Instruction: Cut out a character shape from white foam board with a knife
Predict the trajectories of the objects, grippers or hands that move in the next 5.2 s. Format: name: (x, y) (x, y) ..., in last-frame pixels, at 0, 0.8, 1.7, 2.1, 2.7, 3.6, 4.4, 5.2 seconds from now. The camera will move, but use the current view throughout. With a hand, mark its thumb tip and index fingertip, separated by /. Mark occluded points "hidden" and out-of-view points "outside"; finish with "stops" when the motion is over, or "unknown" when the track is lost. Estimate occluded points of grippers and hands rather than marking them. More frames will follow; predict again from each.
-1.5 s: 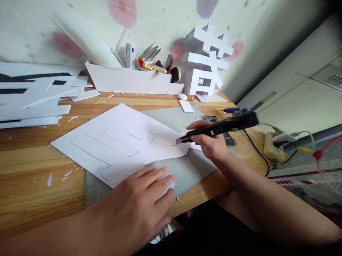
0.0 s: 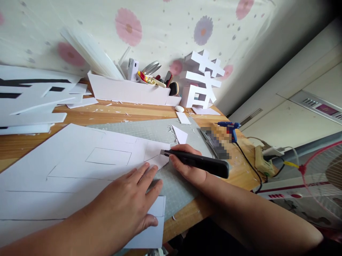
black utility knife: (197, 161) (197, 162) (196, 166) (196, 171) (197, 175) (204, 174) (223, 165) (197, 163)
right hand: (170, 156)/(171, 152) (169, 157)/(171, 152) (170, 159)/(171, 156) (169, 162)/(170, 158) (171, 165)/(172, 162) (177, 168)/(176, 165) (189, 158)/(188, 156) (171, 157)/(171, 154)

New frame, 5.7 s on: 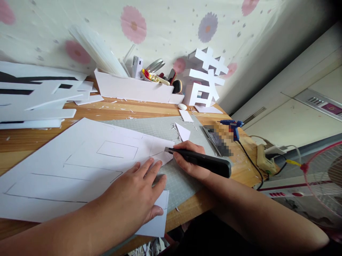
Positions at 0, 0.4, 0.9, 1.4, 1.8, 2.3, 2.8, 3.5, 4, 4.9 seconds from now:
black utility knife: (199, 159) (200, 160) (201, 163) (207, 165) (209, 169) (199, 158) (200, 158) (205, 161) (212, 150) (203, 177)
white foam board with traced character outline: (98, 171) (98, 171) (98, 171) (98, 171) (98, 171) (98, 171) (98, 171) (98, 171) (97, 171) (100, 164)
left hand: (162, 209)/(163, 179) (161, 208)/(163, 179) (161, 210)/(163, 179) (161, 208)/(163, 179) (161, 209)/(164, 178) (163, 209)/(164, 178) (160, 211)/(162, 179) (162, 209)/(162, 179) (165, 214)/(163, 184) (153, 229)/(141, 238)
right hand: (175, 153)/(174, 151) (175, 155)/(175, 153) (176, 158)/(175, 156) (181, 162)/(179, 161) (183, 164)/(182, 163) (173, 154)/(174, 150) (174, 154)/(174, 151) (179, 160)/(178, 158) (185, 145)/(185, 138) (176, 175)/(169, 159)

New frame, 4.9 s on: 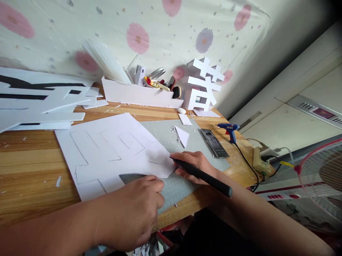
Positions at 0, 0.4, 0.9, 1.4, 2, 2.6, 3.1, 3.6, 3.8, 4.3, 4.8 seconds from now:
black utility knife: (200, 174) (199, 164) (193, 165) (201, 166) (185, 159) (184, 164) (183, 166) (185, 169) (187, 170) (190, 171) (194, 173)
white foam board with traced character outline: (110, 160) (112, 161) (112, 159) (117, 156) stops
left hand: (154, 223)/(143, 230) (155, 199)/(156, 200) (151, 175)/(160, 171) (159, 203)/(162, 195) (159, 211)/(155, 199) (159, 214)/(156, 198) (159, 218)/(155, 200) (162, 218)/(156, 197) (158, 213)/(156, 195) (158, 211)/(155, 197) (156, 209)/(150, 205)
right hand: (176, 173)/(169, 158) (174, 161)/(170, 148) (169, 159)/(167, 147) (170, 164)/(168, 153) (157, 161)/(159, 157) (154, 165)/(156, 162) (155, 167)/(156, 164) (156, 171)/(158, 167) (159, 171)/(159, 167) (161, 172)/(161, 169) (163, 176)/(164, 170)

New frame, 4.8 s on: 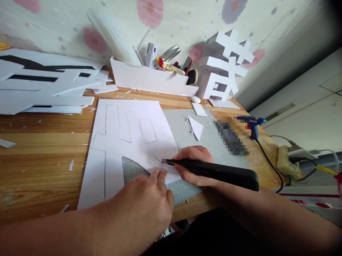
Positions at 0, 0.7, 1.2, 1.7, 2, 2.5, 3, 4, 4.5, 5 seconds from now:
black utility knife: (211, 171) (216, 170) (221, 173) (238, 167) (216, 158) (200, 161) (198, 163) (214, 171) (226, 161) (202, 161)
left hand: (166, 202)/(159, 197) (165, 205)/(163, 191) (163, 202)/(159, 195) (161, 198)/(157, 195) (164, 203)/(160, 194) (174, 224)/(164, 193) (174, 225)/(163, 194) (166, 201)/(159, 199) (163, 202)/(159, 197) (171, 207)/(162, 192)
right hand: (175, 170)/(176, 164) (180, 170)/(179, 166) (182, 174)/(180, 169) (198, 179)/(197, 178) (186, 156)/(189, 151) (166, 159)/(170, 153) (166, 159)/(168, 155) (178, 171)/(178, 167) (186, 164)/(187, 159) (168, 163)/(170, 155)

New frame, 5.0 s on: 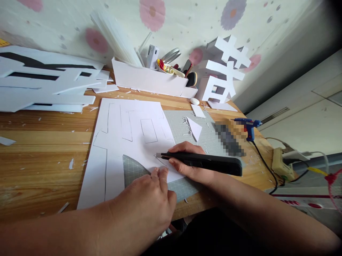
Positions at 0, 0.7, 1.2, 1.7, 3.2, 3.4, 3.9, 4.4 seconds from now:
black utility knife: (201, 161) (206, 168) (213, 172) (223, 174) (235, 161) (204, 162) (198, 162) (197, 165)
left hand: (170, 207)/(161, 191) (163, 200)/(158, 194) (162, 198)/(158, 194) (162, 196)/(158, 192) (163, 200)/(158, 193) (168, 203)/(159, 195) (166, 204)/(164, 190) (164, 204)/(166, 188)
right hand: (168, 163)/(170, 155) (172, 167)/(172, 162) (178, 172)/(177, 166) (186, 177)/(184, 172) (194, 165)/(194, 161) (171, 160)/(173, 155) (165, 162)/(167, 154) (165, 161)/(166, 156)

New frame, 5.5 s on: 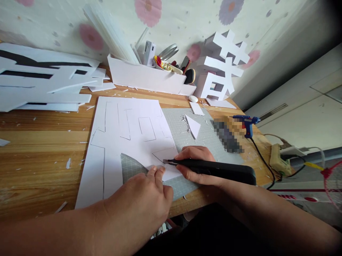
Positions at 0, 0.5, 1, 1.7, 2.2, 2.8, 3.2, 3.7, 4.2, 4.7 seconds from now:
black utility knife: (211, 169) (231, 174) (214, 145) (186, 130) (186, 131) (186, 131) (186, 131) (186, 132) (187, 132) (190, 133)
left hand: (160, 194)/(157, 190) (158, 194)/(156, 191) (160, 192)/(160, 192) (167, 198)/(166, 183) (170, 205)/(170, 179) (173, 208)/(170, 179) (168, 198)/(169, 178) (164, 195)/(168, 179) (167, 198)/(169, 180) (165, 227)/(168, 176)
right hand: (177, 170)/(175, 164) (193, 176)/(191, 173) (184, 154)/(181, 143) (162, 135)/(169, 141) (159, 138)/(166, 143) (159, 139)/(166, 144) (158, 138)/(166, 144) (158, 139)/(167, 144) (159, 139)/(168, 144) (163, 139)/(171, 144)

